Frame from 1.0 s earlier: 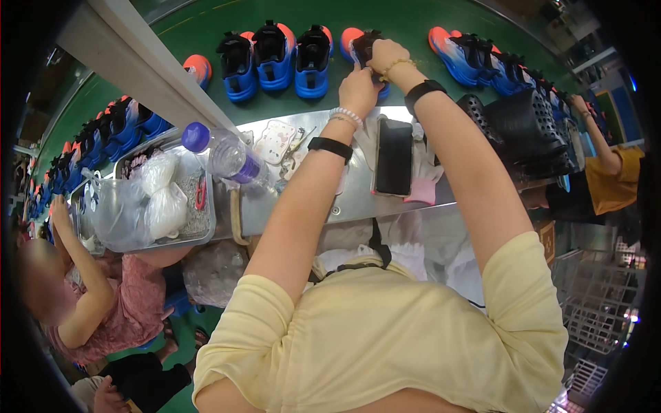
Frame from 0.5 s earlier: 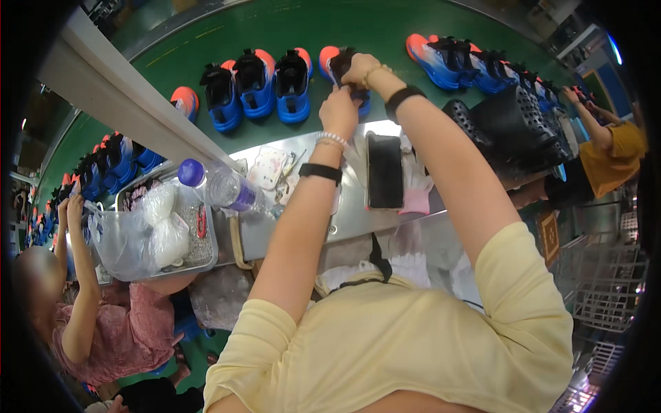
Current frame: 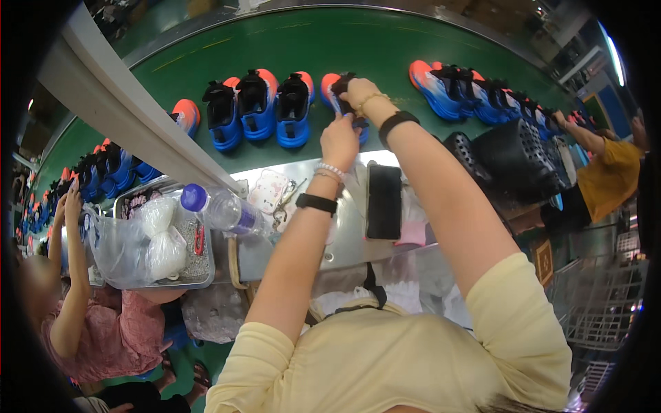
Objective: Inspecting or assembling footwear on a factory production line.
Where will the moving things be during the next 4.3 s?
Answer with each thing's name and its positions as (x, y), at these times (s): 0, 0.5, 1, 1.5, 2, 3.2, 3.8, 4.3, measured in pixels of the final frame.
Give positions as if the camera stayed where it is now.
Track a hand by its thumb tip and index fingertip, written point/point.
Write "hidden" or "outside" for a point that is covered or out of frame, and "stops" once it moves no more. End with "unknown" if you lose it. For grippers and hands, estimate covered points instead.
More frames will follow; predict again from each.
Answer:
blue and orange sneaker: (345, 103) (352, 147) stops
left hand: (360, 127)/(353, 115) (325, 79)/(328, 77) (350, 86)/(351, 87) (357, 96)/(355, 95) (379, 122)/(380, 114) (384, 127)/(384, 122) (377, 71)/(382, 75) (381, 75)/(381, 76)
right hand: (340, 96)/(350, 92) (319, 203)/(322, 188) (327, 225)/(336, 220) (324, 185)/(319, 188) (288, 180)/(286, 174) (295, 148)/(299, 153) (355, 185)/(347, 169) (342, 193)/(325, 182)

